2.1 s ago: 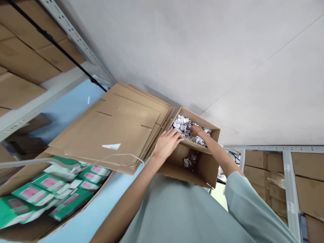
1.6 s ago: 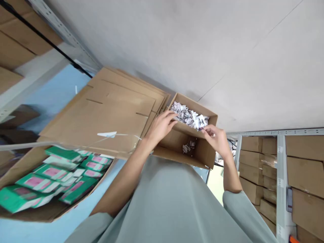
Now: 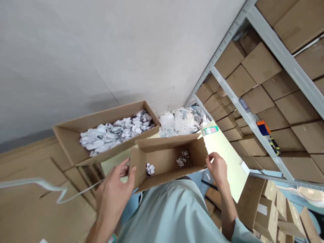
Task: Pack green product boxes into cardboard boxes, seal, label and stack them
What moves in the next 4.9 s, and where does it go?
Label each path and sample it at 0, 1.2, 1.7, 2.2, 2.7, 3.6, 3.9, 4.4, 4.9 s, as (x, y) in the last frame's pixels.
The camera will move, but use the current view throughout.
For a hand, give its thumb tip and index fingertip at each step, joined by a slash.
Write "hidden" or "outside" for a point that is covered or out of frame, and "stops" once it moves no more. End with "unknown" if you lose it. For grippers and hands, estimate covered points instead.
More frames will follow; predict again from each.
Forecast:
long brown cardboard shipping box: (169, 161) (238, 155) (240, 144) (236, 142) (244, 144) (226, 161) stops
green and pink product box: (210, 130) (210, 130) (210, 130) (211, 128) (227, 121) (228, 158) (224, 164) (224, 162) (230, 162)
left hand: (132, 168)/(128, 161) (232, 141)/(229, 140) (214, 133)/(211, 128) (210, 132)/(207, 127) (230, 127)/(221, 121) (222, 152)/(226, 153) (218, 157)/(221, 158) (220, 157)/(222, 156) (227, 155)/(228, 157)
right hand: (208, 157)/(208, 160) (256, 174)/(252, 178) (251, 147)/(248, 149) (245, 149)/(241, 153) (255, 152)/(253, 152) (236, 169)/(234, 161) (231, 176)/(229, 166) (232, 174)/(230, 165) (236, 173)/(236, 166)

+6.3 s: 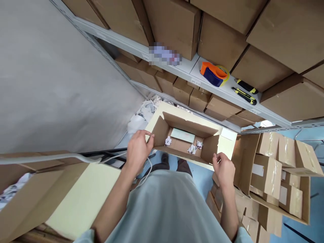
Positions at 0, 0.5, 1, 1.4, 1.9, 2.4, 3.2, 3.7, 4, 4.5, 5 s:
long brown cardboard shipping box: (184, 138) (154, 158) (36, 238) outside outside outside outside outside (29, 242) outside outside
green and pink product box: (183, 136) (154, 155) (58, 224) outside outside outside (30, 239) (34, 234) (35, 233) (32, 236) (32, 235)
crumpled white paper wad: hidden hidden hidden hidden hidden (40, 173) outside (25, 237) (27, 235) (23, 239) (23, 237)
left hand: (152, 137)/(151, 137) (99, 175)/(102, 176) outside outside outside outside outside outside outside outside outside
right hand: (215, 155)/(215, 163) (190, 167)/(195, 174) (48, 218)/(88, 204) outside/(45, 215) (2, 200)/outside (10, 197)/(10, 195) outside outside (17, 182)/(17, 176) outside unknown

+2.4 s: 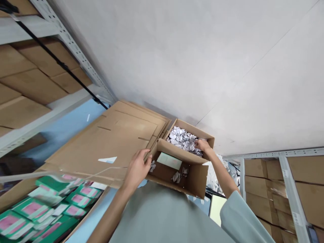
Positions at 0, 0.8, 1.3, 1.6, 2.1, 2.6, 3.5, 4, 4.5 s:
long brown cardboard shipping box: (177, 170) (176, 167) (176, 169) (176, 169) (176, 170) (174, 168) outside outside outside
green and pink product box: (169, 161) (170, 160) (171, 160) (171, 160) (171, 160) (172, 160) (225, 234) outside outside
crumpled white paper wad: (196, 144) (187, 166) (173, 160) (174, 160) (173, 160) (175, 160) (229, 241) outside outside
left hand: (150, 155)/(150, 152) (152, 154)/(152, 149) (151, 155)/(150, 150) (150, 155)/(149, 151) (151, 155)/(150, 151) (152, 156)/(150, 152) (230, 225)/(227, 217) outside outside
right hand: (195, 147)/(195, 145) (190, 173)/(191, 168) (205, 148)/(205, 145) (201, 147)/(201, 143) (205, 150)/(205, 147) unknown

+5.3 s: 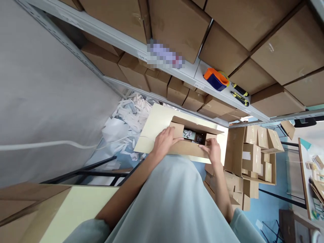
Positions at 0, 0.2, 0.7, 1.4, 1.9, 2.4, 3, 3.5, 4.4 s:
long brown cardboard shipping box: (191, 140) (195, 136) (196, 137) (194, 137) (192, 137) (190, 138) (194, 138) (184, 135) (184, 135)
orange and blue tape dispenser: (216, 80) (216, 80) (216, 80) (216, 80) (216, 80) (216, 80) (216, 80) (212, 78) (219, 127)
left hand: (183, 138)/(175, 130) (183, 133)/(171, 117) (182, 134)/(183, 120) (177, 133)/(175, 128) (176, 134)/(176, 132) (175, 134)/(175, 132) (182, 122)/(185, 122) (206, 115)/(211, 116) (203, 140)/(208, 139)
right hand: (200, 144)/(206, 141) (201, 139)/(214, 131) (205, 138)/(216, 128) (212, 142)/(210, 141) (208, 141)/(208, 141) (207, 142)/(206, 141) (214, 118)/(212, 116) (213, 86)/(214, 80) (209, 138)/(203, 131)

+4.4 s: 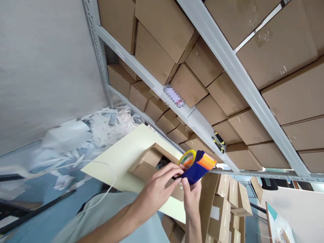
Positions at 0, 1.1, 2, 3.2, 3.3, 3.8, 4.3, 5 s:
long brown cardboard shipping box: (157, 169) (157, 169) (157, 169) (157, 169) (157, 167) (161, 169) (158, 171) (162, 176)
orange and blue tape dispenser: (196, 166) (183, 189) (180, 193) (171, 171) (172, 170) (179, 162) (173, 170) (170, 172)
left hand: (178, 176)/(183, 176) (144, 202)/(155, 204) (115, 170)/(115, 177) (136, 155)/(134, 161) (136, 156)/(135, 162) (145, 151)/(141, 153) (138, 157)/(134, 160) (144, 163)/(141, 157)
right hand: (185, 175)/(181, 168) (183, 194)/(176, 196) (179, 210)/(188, 209) (174, 177)/(178, 180) (175, 175)/(178, 179) (181, 165)/(185, 170) (174, 177)/(178, 182) (169, 179)/(174, 183)

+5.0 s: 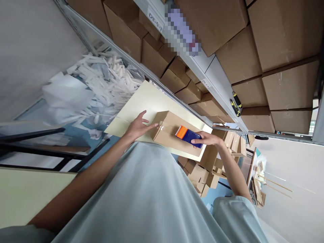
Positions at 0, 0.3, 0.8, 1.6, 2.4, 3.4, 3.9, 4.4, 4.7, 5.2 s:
long brown cardboard shipping box: (178, 135) (180, 136) (182, 137) (174, 133) hidden (202, 144) (202, 144) (202, 144) (197, 140) (197, 140)
orange and blue tape dispenser: (189, 136) (191, 138) (192, 137) (224, 152) (213, 145) (224, 99) (221, 84) (225, 86) stops
right hand: (191, 144)/(194, 144) (192, 145)/(193, 146) (191, 144)/(192, 145) (225, 153)/(226, 155) (204, 150)/(205, 148) (222, 108)/(222, 104) (222, 91)/(223, 85) (214, 126)/(216, 116) (209, 140)/(209, 133) (206, 143)/(207, 139)

